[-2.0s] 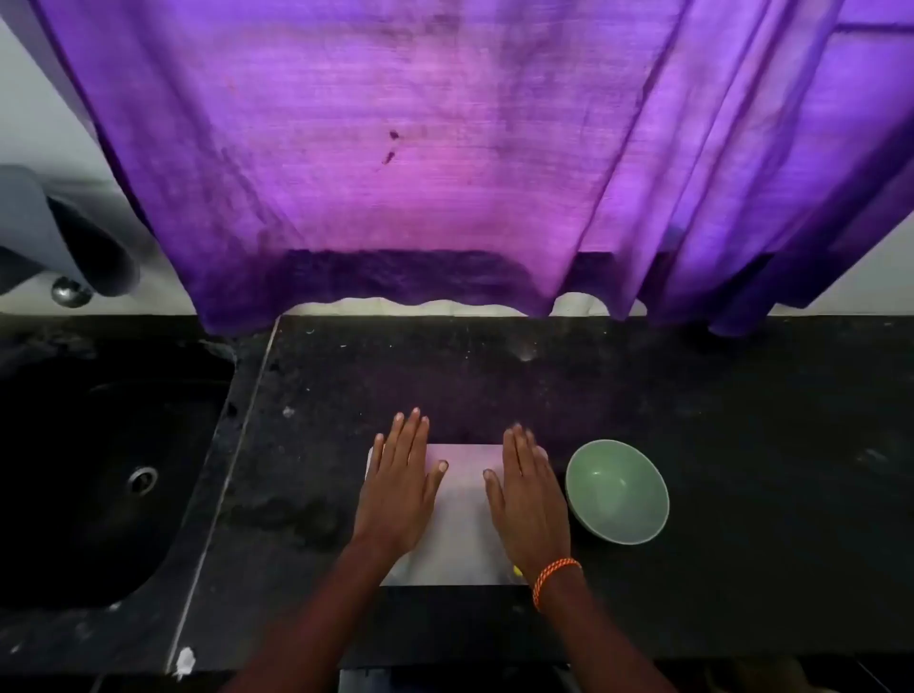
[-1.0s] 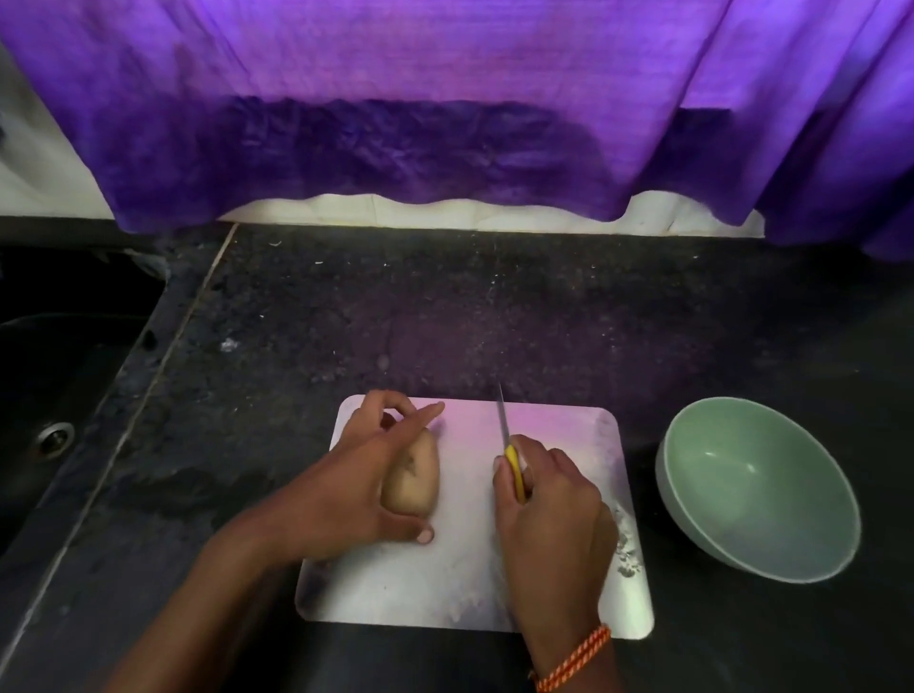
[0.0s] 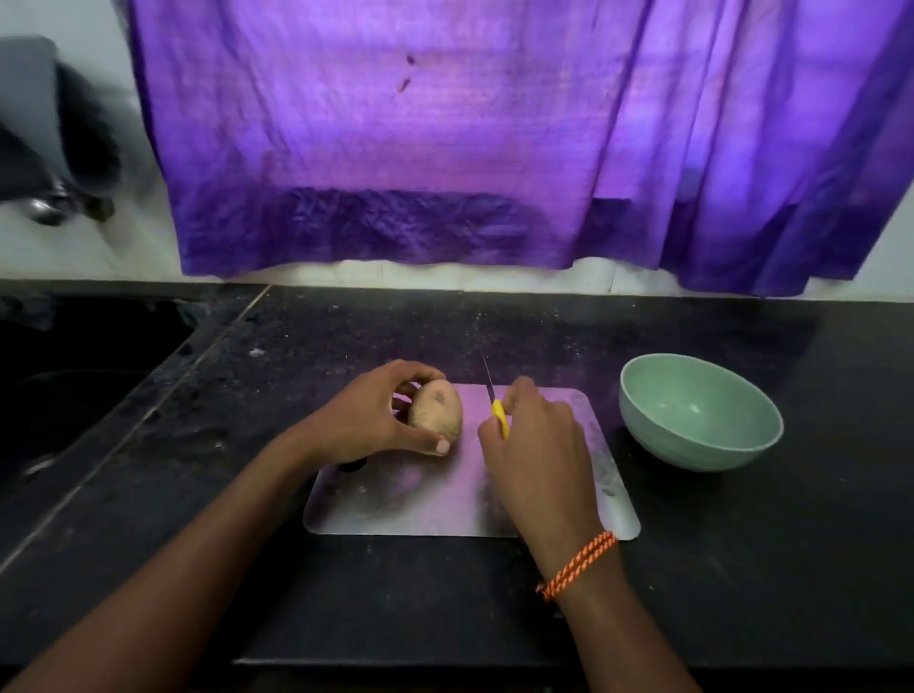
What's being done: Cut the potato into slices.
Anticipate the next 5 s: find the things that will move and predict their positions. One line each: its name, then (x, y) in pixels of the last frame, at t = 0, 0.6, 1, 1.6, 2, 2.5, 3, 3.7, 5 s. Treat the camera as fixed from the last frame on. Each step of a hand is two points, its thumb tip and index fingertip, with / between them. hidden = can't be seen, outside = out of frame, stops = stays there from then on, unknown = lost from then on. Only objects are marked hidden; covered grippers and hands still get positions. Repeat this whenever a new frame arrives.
yellow-handled knife: (496, 404) (472, 425) (461, 431) (461, 445) (470, 430) (455, 434) (456, 446) (453, 433) (441, 430)
potato slice: hidden hidden hidden hidden hidden hidden hidden (454, 387) (498, 421)
left hand: (446, 450)/(448, 384) (446, 446)/(441, 386) (444, 448)/(435, 389) (443, 451)/(436, 391) (441, 441)/(436, 385) (438, 439)/(434, 391) (436, 441)/(430, 390) stops
right hand: (494, 409)/(504, 407) (468, 445)/(475, 424) (453, 444)/(462, 428) (466, 448)/(468, 423) (462, 459)/(472, 443) (439, 477)/(454, 458) (466, 450)/(469, 418) (451, 442)/(459, 430) (449, 442)/(457, 416)

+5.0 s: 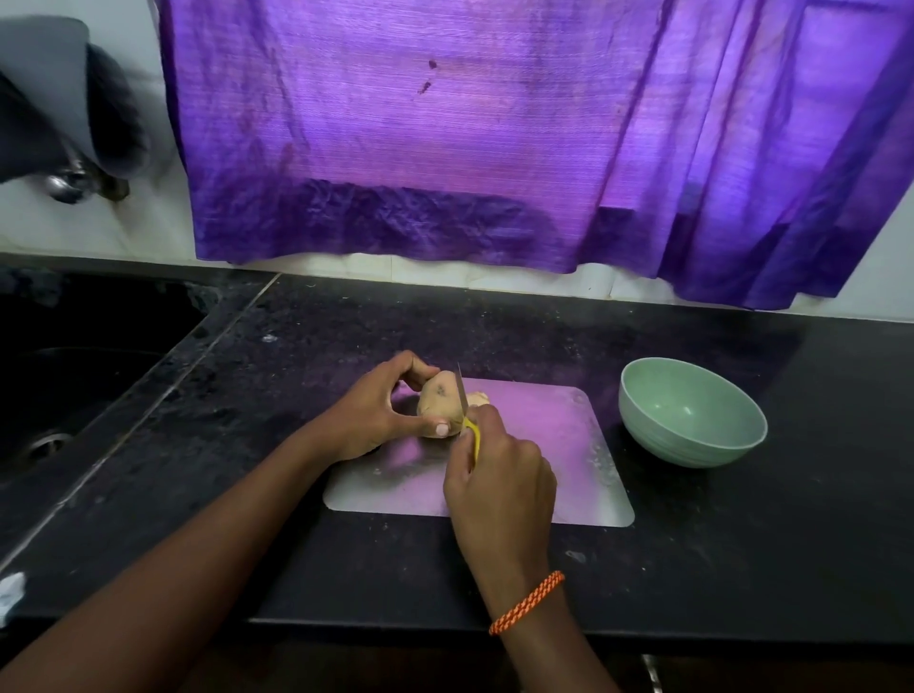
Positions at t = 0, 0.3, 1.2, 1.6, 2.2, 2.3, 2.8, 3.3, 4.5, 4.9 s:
right hand: (463, 429)/(471, 406) (457, 442)/(460, 428) (476, 440)/(482, 421) (463, 430)/(468, 425) (455, 416)/(457, 414) (453, 431)/(455, 424) (455, 452)/(452, 430) (460, 455)/(465, 442) (471, 425)/(481, 403) (468, 428)/(480, 420)

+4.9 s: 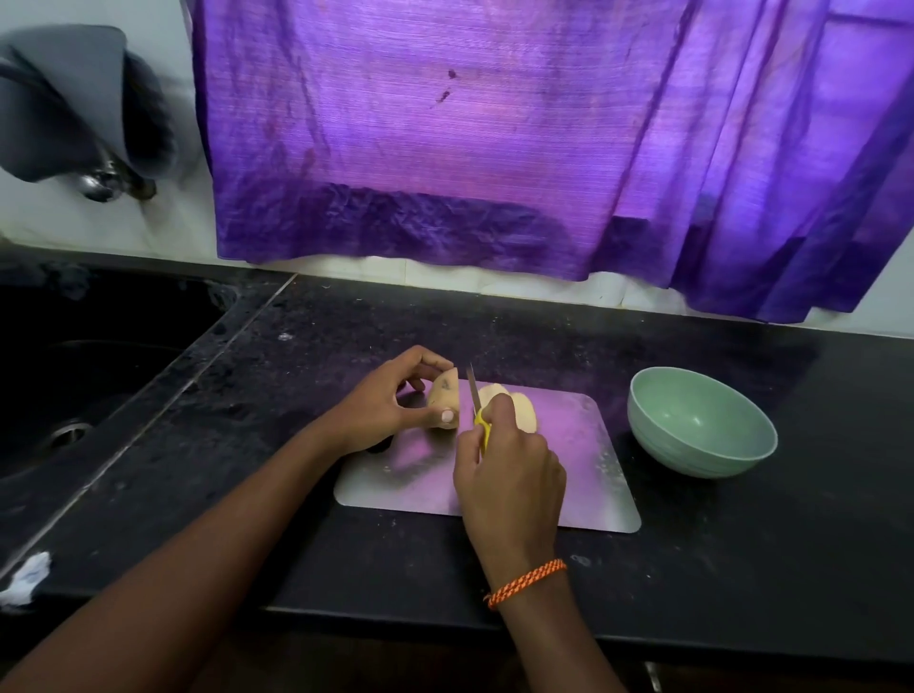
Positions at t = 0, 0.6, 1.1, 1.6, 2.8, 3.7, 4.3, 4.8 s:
right hand: (477, 430)/(489, 422) (461, 428)/(475, 418) (462, 428)/(471, 417) (463, 433)/(465, 423) (473, 426)/(482, 420) (467, 426)/(475, 419) (464, 439)/(473, 422) (460, 435)/(473, 414)

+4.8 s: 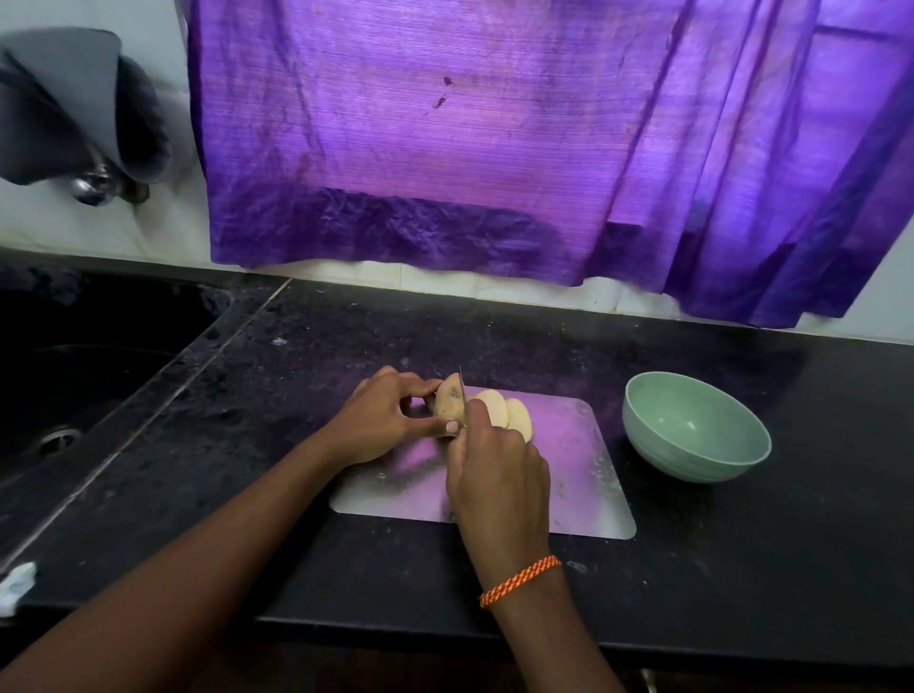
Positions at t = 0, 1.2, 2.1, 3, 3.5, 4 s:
yellow-handled knife: (464, 409) (466, 427) (465, 439) (463, 406) (462, 416) (464, 434)

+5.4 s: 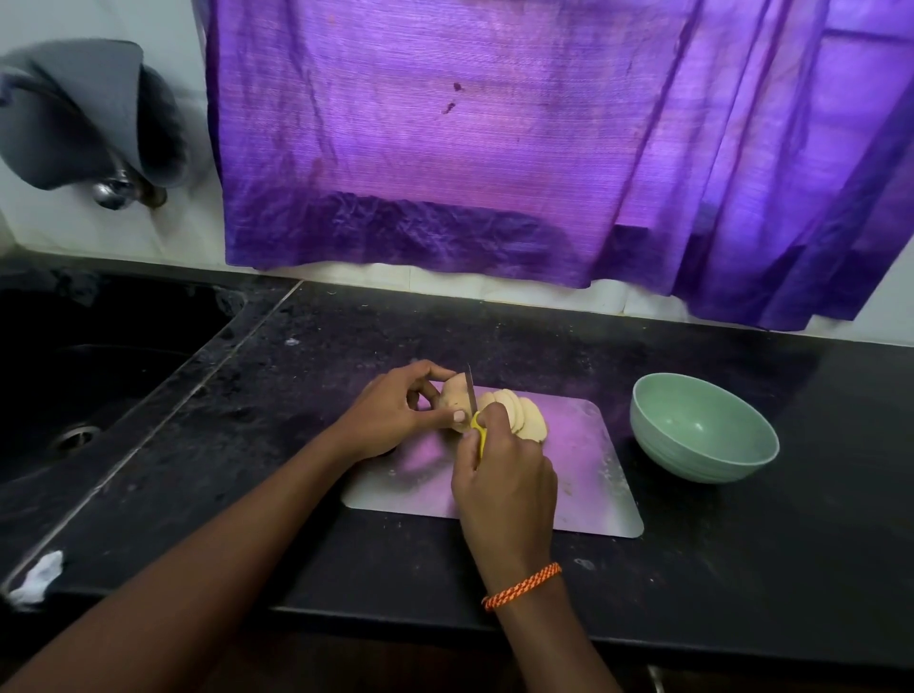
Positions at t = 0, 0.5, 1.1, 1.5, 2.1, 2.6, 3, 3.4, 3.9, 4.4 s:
yellow-handled knife: (474, 417) (471, 414) (468, 429) (467, 419) (466, 403) (472, 432) (466, 434) (474, 429) (479, 410) (470, 415)
right hand: (472, 433)/(484, 418) (466, 427)/(476, 416) (465, 438)/(472, 410) (466, 447)/(464, 427) (465, 414)/(474, 402) (474, 432)/(480, 429) (465, 444)/(474, 426) (474, 433)/(480, 424) (477, 426)/(484, 420) (467, 441)/(477, 423)

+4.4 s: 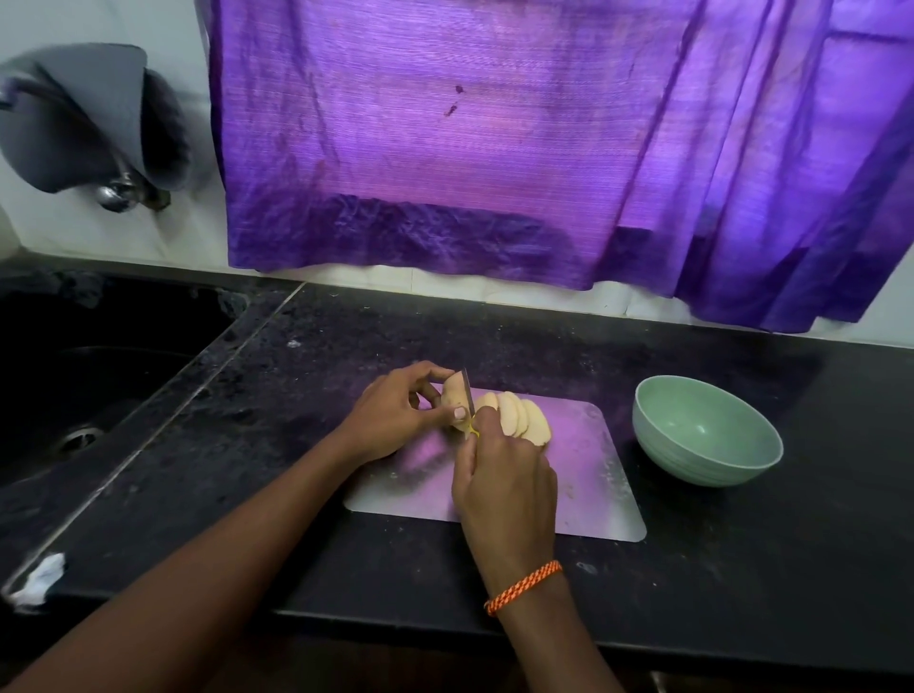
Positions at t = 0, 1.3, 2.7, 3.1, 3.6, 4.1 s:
yellow-handled knife: (471, 417) hidden (469, 426) (472, 411) (465, 402) (460, 396)
right hand: (469, 443)/(479, 425) (470, 431)/(471, 404) (467, 424)/(475, 410) (466, 426)/(478, 420) (457, 437)/(467, 421) (458, 419)/(462, 399)

